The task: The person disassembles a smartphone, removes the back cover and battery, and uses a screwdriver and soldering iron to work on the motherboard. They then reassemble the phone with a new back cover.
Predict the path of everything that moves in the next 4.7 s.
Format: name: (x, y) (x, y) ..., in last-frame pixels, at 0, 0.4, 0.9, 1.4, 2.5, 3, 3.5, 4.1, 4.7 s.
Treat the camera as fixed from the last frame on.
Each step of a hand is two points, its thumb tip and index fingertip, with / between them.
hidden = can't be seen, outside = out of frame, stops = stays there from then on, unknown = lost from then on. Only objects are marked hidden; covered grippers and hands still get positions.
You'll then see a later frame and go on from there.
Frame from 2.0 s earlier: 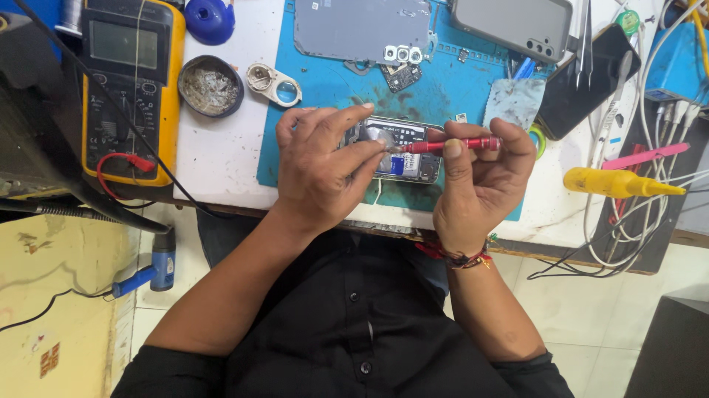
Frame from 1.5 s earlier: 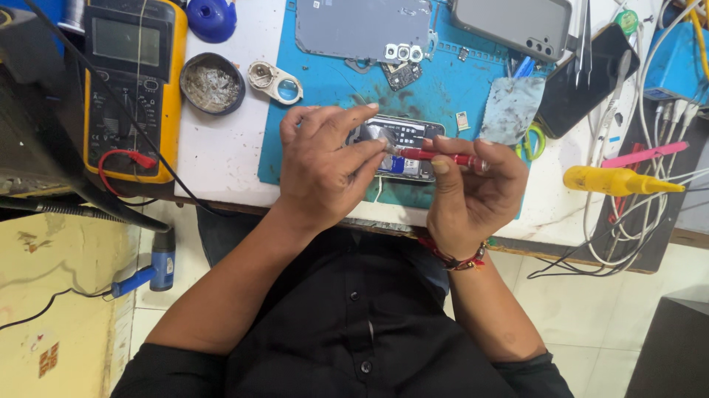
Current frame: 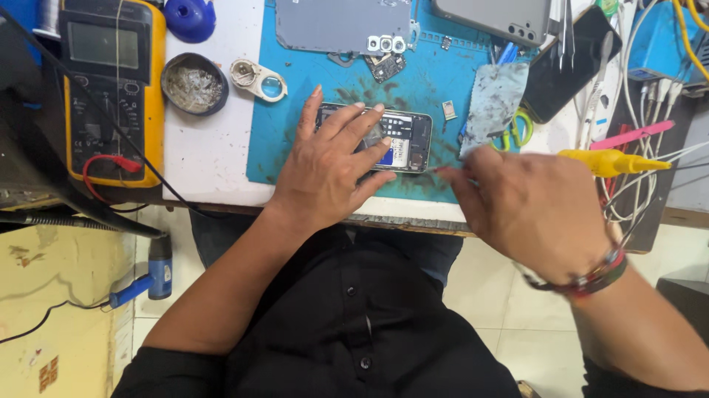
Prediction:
red precision screwdriver: (445, 171) (449, 167) (448, 170) (485, 158) (467, 131) (498, 151) (504, 165) (357, 36) (426, 112)
grey-blue phone back cover: (342, 20) (342, 20) (342, 20) (342, 20) (364, 19) hidden hidden (274, 12) (256, 23)
left hand: (390, 177)/(385, 145) (392, 176)/(386, 144) (393, 177)/(386, 144) (392, 175)/(387, 144) (350, 61)/(350, 7) unknown
right hand: (447, 183)/(466, 174) (447, 175)/(476, 178) (448, 175)/(482, 176) (478, 158)/(492, 155) (451, 130)/(465, 117) (483, 137)/(492, 130) (485, 141)/(493, 125) (356, 35)/(375, 11) (444, 116)/(474, 93)

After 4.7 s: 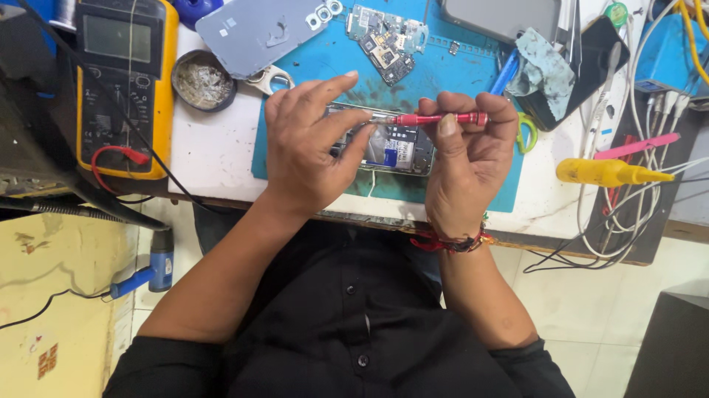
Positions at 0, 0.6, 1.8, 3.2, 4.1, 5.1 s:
red precision screwdriver: (432, 118) (442, 140) (424, 147) (454, 154) (371, 44) (435, 139)
left hand: (370, 133)/(365, 116) (377, 136)/(374, 128) (381, 144)/(378, 133) (395, 184)/(386, 175) (395, 194)/(390, 179) (376, 152)/(370, 145)
right hand: (450, 123)/(480, 101) (452, 144)/(484, 135) (425, 155)/(458, 133) (451, 157)/(487, 156) (376, 51)/(393, 28) (443, 142)/(476, 116)

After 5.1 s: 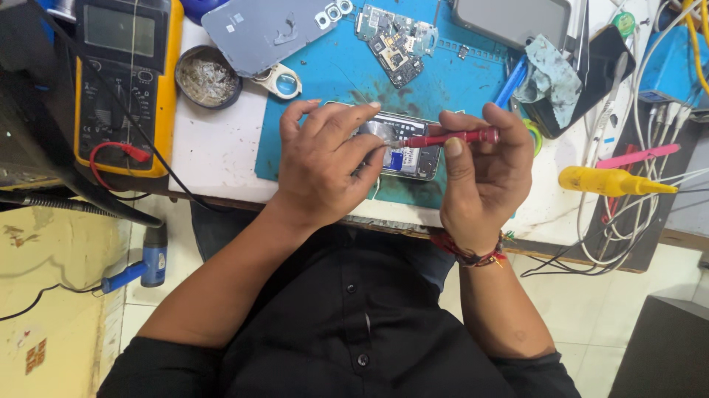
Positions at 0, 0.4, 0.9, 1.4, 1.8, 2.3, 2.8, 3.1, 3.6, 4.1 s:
red precision screwdriver: (443, 139) (455, 138) (479, 121) (479, 117) (473, 122) (498, 89) (527, 92) (485, 111) (478, 121) (563, 159)
opened smartphone: (381, 142) (380, 140) (382, 139) (381, 138) (381, 140) (383, 138) (383, 134) (383, 134) (382, 137) (414, 116)
small SIM tray: (462, 114) (462, 114) (462, 114) (462, 114) (462, 114) (462, 114) (462, 114) (462, 114) (461, 117) (554, 130)
left hand: (382, 151)/(376, 144) (393, 162)/(385, 139) (397, 166)/(389, 150) (398, 171)/(389, 160) (401, 178)/(391, 165) (402, 202)/(398, 179) (402, 195)/(391, 183) (402, 187)/(392, 179) (400, 175)/(399, 120) (401, 132)/(409, 102)
right hand: (451, 143)/(487, 117) (465, 147)/(499, 117) (485, 122)/(511, 96) (471, 116)/(503, 113) (467, 122)/(502, 128) (485, 88)/(492, 79) (508, 87)/(518, 74) (460, 119)/(482, 101) (459, 124)/(472, 119) (525, 153)/(535, 140)

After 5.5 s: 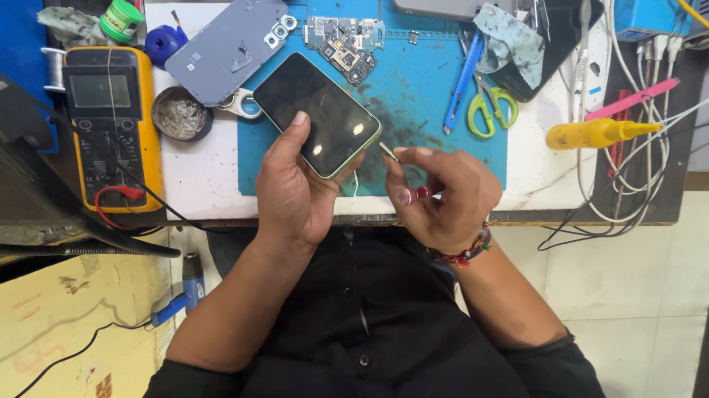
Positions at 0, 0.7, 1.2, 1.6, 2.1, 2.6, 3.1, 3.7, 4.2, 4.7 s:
red precision screwdriver: (417, 193) (395, 223) (383, 215) (379, 211) (425, 138) (429, 163) (472, 150) (503, 144) (397, 110) (397, 110)
opened smartphone: (317, 115) (319, 123) (318, 123) (318, 125) (330, 126) (336, 131) (349, 124) (347, 142) stops
small SIM tray: (388, 151) (374, 161) (378, 159) (381, 157) hidden hidden hidden hidden hidden hidden
left hand: (297, 116)/(325, 104) (303, 124)/(335, 114) (311, 129)/(330, 120) (318, 133)/(336, 123) (329, 138)/(349, 128) (333, 141)/(353, 130) (341, 150)/(353, 99) (378, 213)/(375, 168) (256, 85)/(193, 20) (251, 98)/(201, 39)
right hand: (394, 163)/(424, 151) (411, 175)/(396, 179) (400, 175)/(384, 162) (403, 170)/(394, 157) (398, 175)/(402, 141) (401, 167)/(405, 146) (454, 157)/(468, 141) (474, 134)/(472, 118) (441, 123)/(458, 97) (428, 127)/(443, 106)

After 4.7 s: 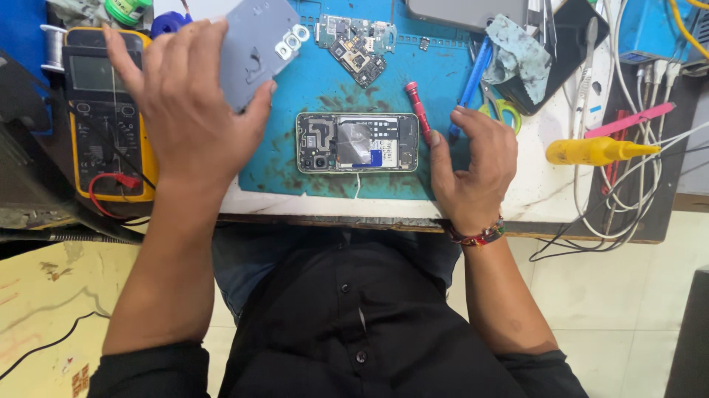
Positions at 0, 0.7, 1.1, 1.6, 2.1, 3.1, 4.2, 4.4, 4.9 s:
grey-blue phone back cover: (249, 53) (348, 127) (376, 115) (359, 88) (317, 62) stops
small yellow-green adhesive piece: hidden hidden hidden hidden (378, 176) (357, 213) (365, 155) (364, 156) (361, 150)
left hand: (264, 93)/(219, 30) (348, 169)/(335, 116) (369, 163)/(370, 119) (360, 133)/(350, 71) (366, 177)/(370, 179) (342, 218)/(345, 207) (302, 152)/(286, 154) (298, 145)/(283, 152) (301, 171)/(287, 156)
right hand: (439, 135)/(457, 116) (345, 152)/(358, 140) (371, 146)/(381, 133) (403, 136)/(413, 127) (391, 193)/(387, 183) (363, 217)/(372, 197) (373, 157)/(381, 142) stops

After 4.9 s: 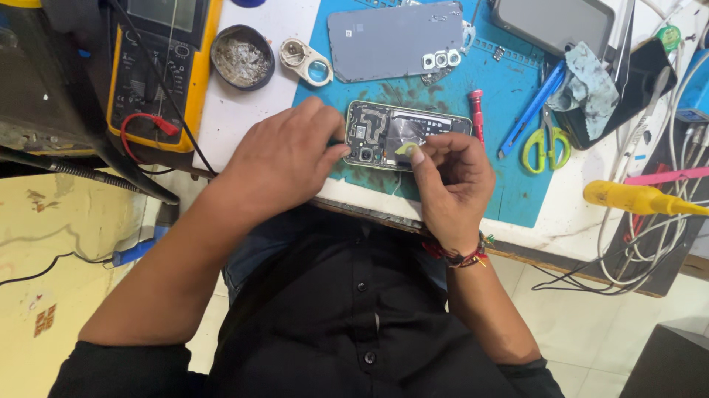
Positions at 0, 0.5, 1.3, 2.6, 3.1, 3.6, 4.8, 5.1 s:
small yellow-green adhesive piece: (407, 147) (363, 152) (353, 149) (354, 159) (359, 159) (354, 156) hidden hidden
blue and yellow glue tube: hidden hidden hidden hidden hidden hidden (597, 143) (582, 144)
left hand: (342, 155)/(332, 136) (359, 168)/(347, 104) (363, 165)/(330, 132) (360, 172)/(347, 135) (360, 173)/(351, 149) (346, 168)/(333, 161) (374, 96)/(365, 29) (382, 88)/(379, 7)
right hand: (417, 155)/(431, 142) (374, 149)/(374, 135) (359, 138)/(348, 120) unknown

